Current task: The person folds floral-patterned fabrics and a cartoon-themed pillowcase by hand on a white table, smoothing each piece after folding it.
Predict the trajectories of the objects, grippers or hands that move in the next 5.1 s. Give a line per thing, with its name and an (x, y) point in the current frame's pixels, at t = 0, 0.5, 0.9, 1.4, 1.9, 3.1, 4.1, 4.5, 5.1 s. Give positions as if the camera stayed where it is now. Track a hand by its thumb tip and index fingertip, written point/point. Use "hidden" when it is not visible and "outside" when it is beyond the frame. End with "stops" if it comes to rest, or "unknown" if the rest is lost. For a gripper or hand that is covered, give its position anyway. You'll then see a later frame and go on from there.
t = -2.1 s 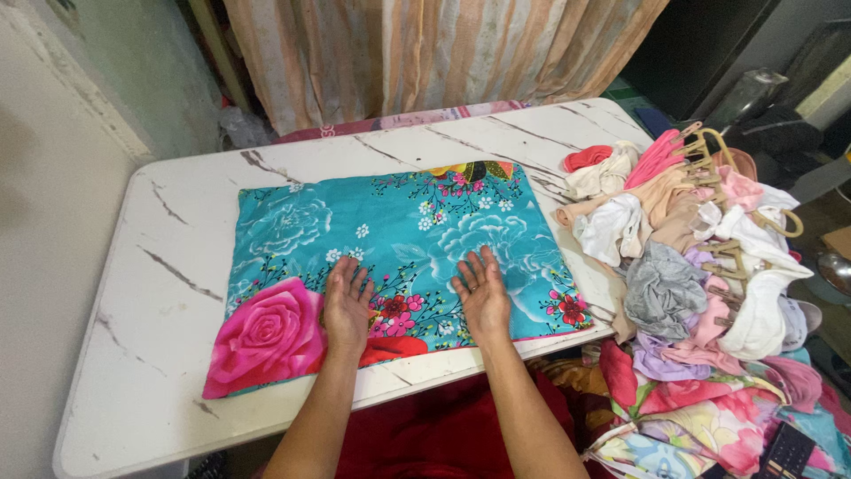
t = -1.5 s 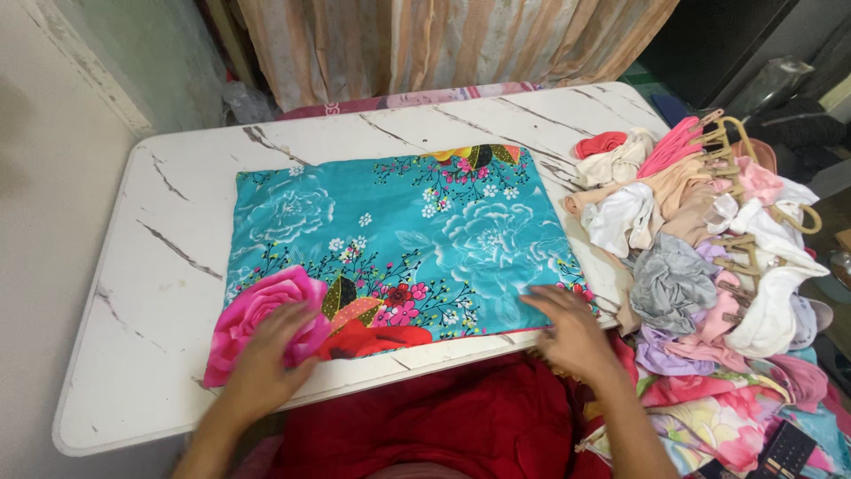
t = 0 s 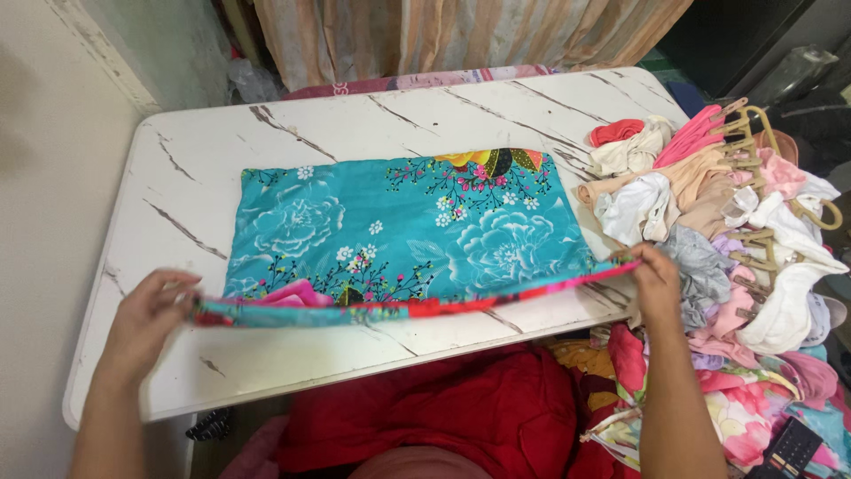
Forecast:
teal floral pillowcase: (406, 253) (396, 231) (397, 228) (401, 224) (402, 227) (398, 234) (402, 250) stops
left hand: (188, 307)/(191, 284) (235, 230)/(230, 223) (236, 262)/(206, 241) (238, 267)/(205, 236) (388, 270)/(374, 231) (257, 172)/(260, 169) (252, 266)/(253, 259) (314, 220)/(307, 203) (240, 235)/(241, 230)
right hand: (632, 266)/(621, 263) (583, 210)/(580, 203) (567, 208)/(571, 213) (573, 220)/(576, 202) (421, 266)/(428, 228) (516, 157)/(513, 151) (549, 228)/(543, 226) (385, 225)/(384, 202) (539, 206)/(529, 195)

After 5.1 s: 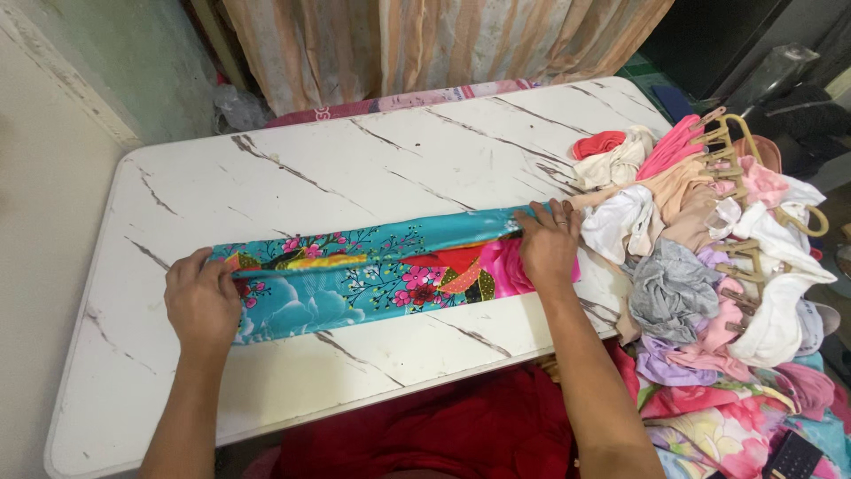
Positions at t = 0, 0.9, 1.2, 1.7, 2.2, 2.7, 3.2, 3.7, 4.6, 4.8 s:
teal floral pillowcase: (392, 273) (396, 272) (398, 275) (397, 279) (425, 275) (455, 265) (461, 264) (426, 274) (403, 278) (401, 279)
left hand: (226, 274)/(227, 269) (304, 268)/(259, 252) (298, 277)/(250, 261) (247, 312)/(211, 312) (282, 265)/(260, 249) (423, 250)/(412, 237) (458, 268)/(441, 248) (467, 296)/(455, 257) (368, 265)/(353, 261) (359, 282)/(335, 256)
right hand: (529, 227)/(519, 215) (451, 243)/(476, 215) (511, 240)/(544, 217) (526, 249)/(562, 212) (537, 252)/(555, 235) (539, 251)/(558, 234) (539, 250)/(562, 238) (495, 229)/(492, 214) (389, 276)/(380, 244) (379, 277)/(383, 245)

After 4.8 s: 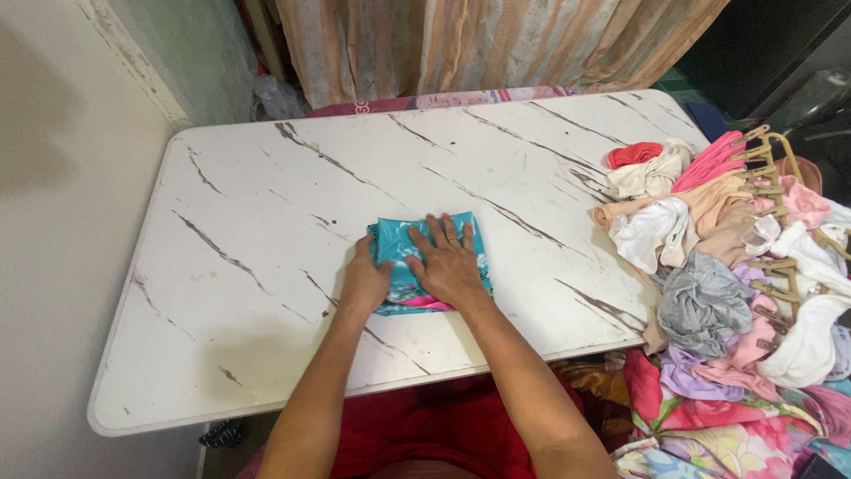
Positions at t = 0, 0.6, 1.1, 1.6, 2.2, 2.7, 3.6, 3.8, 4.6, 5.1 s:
teal floral pillowcase: (428, 263) (419, 266) (420, 262) (436, 253) (394, 305) (443, 243) (242, 249) (212, 266) (214, 271) (231, 267)
left hand: (388, 263)/(366, 237) (415, 258)/(402, 230) (387, 274)/(364, 236) (352, 248)/(350, 242) (373, 274)/(397, 253) (391, 255)/(370, 249) (222, 274)/(202, 234) (180, 288)/(130, 253) (194, 291)/(153, 257) (213, 269)/(184, 244)
right hand: (408, 259)/(413, 229) (420, 258)/(437, 226) (414, 265)/(445, 215) (426, 277)/(415, 243) (403, 288)/(380, 236) (470, 243)/(500, 212) (294, 268)/(292, 219) (264, 283)/(264, 235) (269, 285)/(274, 250) (313, 266)/(321, 234)

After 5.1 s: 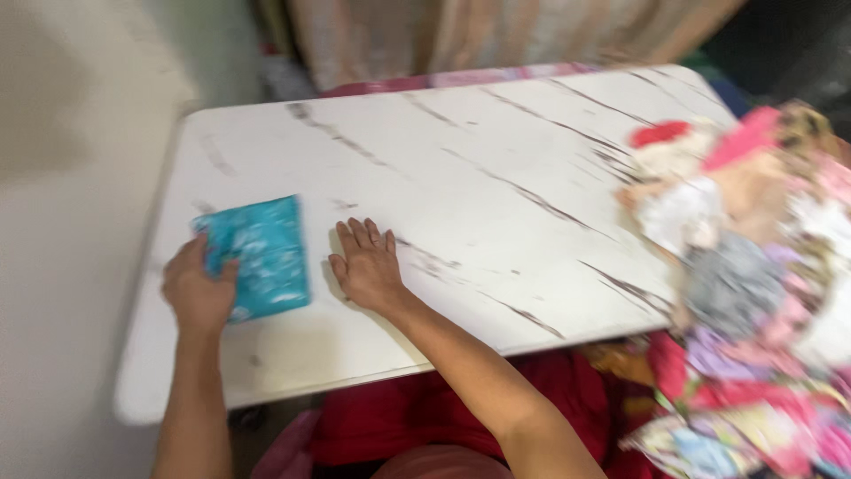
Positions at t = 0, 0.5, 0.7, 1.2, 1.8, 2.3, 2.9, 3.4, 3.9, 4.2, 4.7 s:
teal floral pillowcase: (255, 259) (247, 279) stops
red and yellow floral pillowcase: (731, 406) (731, 406) (731, 406) (741, 422) (716, 347) (479, 241) (447, 275) (442, 271) (487, 221) (482, 228) (490, 215)
left hand: (233, 261)/(204, 235) (403, 245)/(405, 227) (453, 251)/(458, 233) (628, 304)/(641, 287) (728, 258)/(733, 256) (451, 33)/(449, 46) (488, 291)/(480, 276) (537, 246)/(543, 236) (538, 334)/(547, 328) (544, 335)/(558, 336) (494, 183)/(504, 171)
right hand: (336, 258)/(343, 225) (553, 271)/(555, 249) (666, 319)/(673, 301) (811, 415)/(814, 400) (789, 348)/(798, 332) (568, 309)/(570, 278) (515, 261)/(514, 250) (477, 232)/(464, 227) (543, 181)/(534, 170) (525, 195)/(515, 184) (516, 243)/(507, 231)

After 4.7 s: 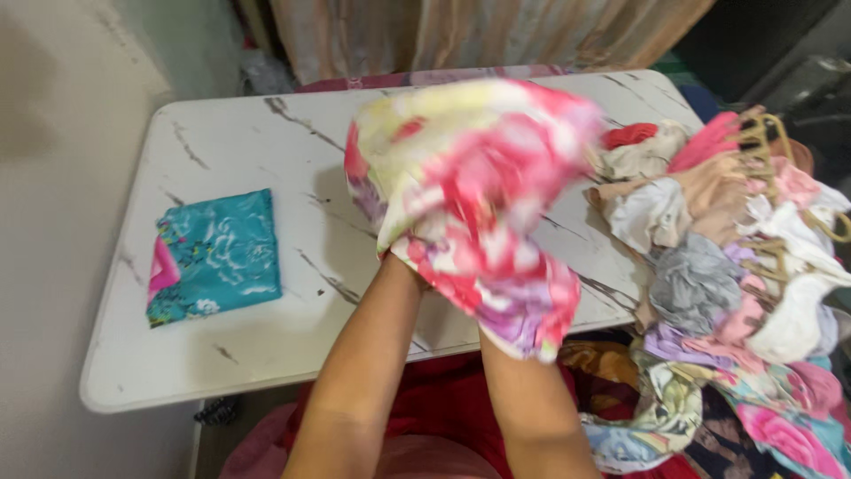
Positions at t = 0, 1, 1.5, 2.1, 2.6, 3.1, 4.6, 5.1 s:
red and yellow floral pillowcase: (468, 206) (476, 249) (456, 231) (460, 266) (452, 269) (472, 318) (432, 226) (449, 181)
left hand: (468, 172)/(477, 160) (466, 265)/(478, 254) (451, 218)/(464, 205) (424, 253)/(439, 239) (389, 270)/(405, 255) (411, 365)/(434, 352) (277, 129)/(304, 129) (361, 113)/(348, 102)
right hand: (492, 234)/(483, 222) (511, 270)/(501, 256) (494, 267)/(483, 253) (499, 265)/(488, 252) (502, 290)/(489, 277) (503, 269)/(488, 261) (511, 253)/(493, 252) (532, 123)/(542, 100)

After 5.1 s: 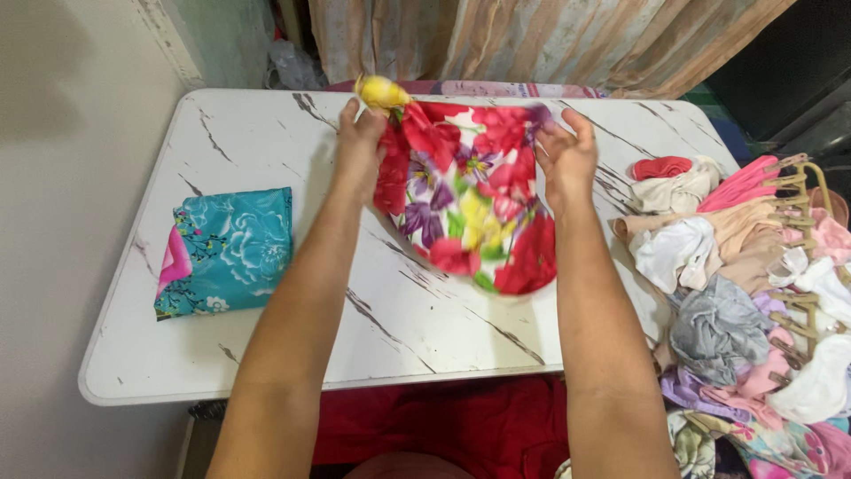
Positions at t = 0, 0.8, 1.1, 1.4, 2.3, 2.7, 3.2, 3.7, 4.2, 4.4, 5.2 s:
red and yellow floral pillowcase: (463, 193) (472, 178) (457, 187) (468, 178) (498, 182) (476, 155) (563, 120) (441, 227) (435, 234) (438, 228) (448, 224)
left hand: (377, 117)/(364, 104) (397, 181)/(395, 177) (479, 242)/(471, 223) (383, 169)/(381, 161) (435, 205)/(434, 194) (360, 72)/(366, 62) unknown
right hand: (551, 138)/(563, 115) (580, 173)/(579, 183) (524, 144)/(522, 153) (551, 179)/(541, 173) (559, 151)/(618, 87) (644, 140)/(675, 124) (675, 169)/(687, 126) (468, 267)/(458, 235) (602, 251)/(604, 246) (584, 233)/(587, 231) (488, 255)/(492, 257)

